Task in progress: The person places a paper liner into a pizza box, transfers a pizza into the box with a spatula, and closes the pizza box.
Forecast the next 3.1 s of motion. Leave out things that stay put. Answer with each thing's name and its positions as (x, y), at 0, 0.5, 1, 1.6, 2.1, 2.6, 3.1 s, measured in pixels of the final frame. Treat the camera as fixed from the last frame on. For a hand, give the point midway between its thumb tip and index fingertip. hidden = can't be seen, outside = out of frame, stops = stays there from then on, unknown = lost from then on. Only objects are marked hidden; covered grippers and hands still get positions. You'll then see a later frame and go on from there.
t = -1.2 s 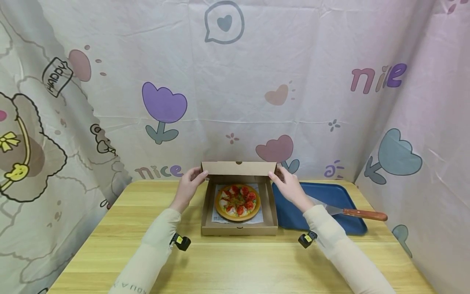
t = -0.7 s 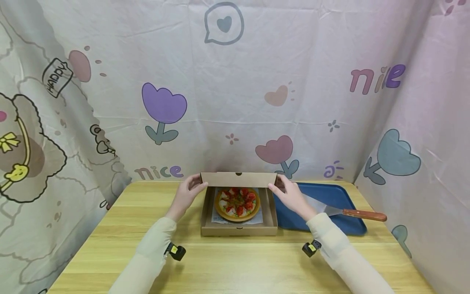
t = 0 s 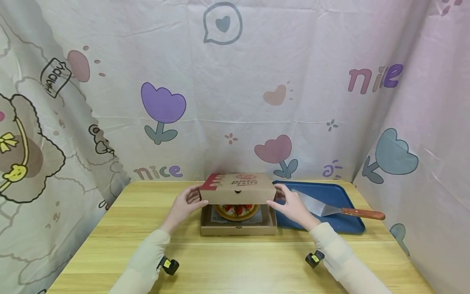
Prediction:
left hand: (199, 194) (200, 205) (201, 212) (201, 213) (192, 204) (196, 206) unknown
right hand: (266, 195) (264, 206) (264, 213) (264, 214) (271, 203) (270, 204) unknown

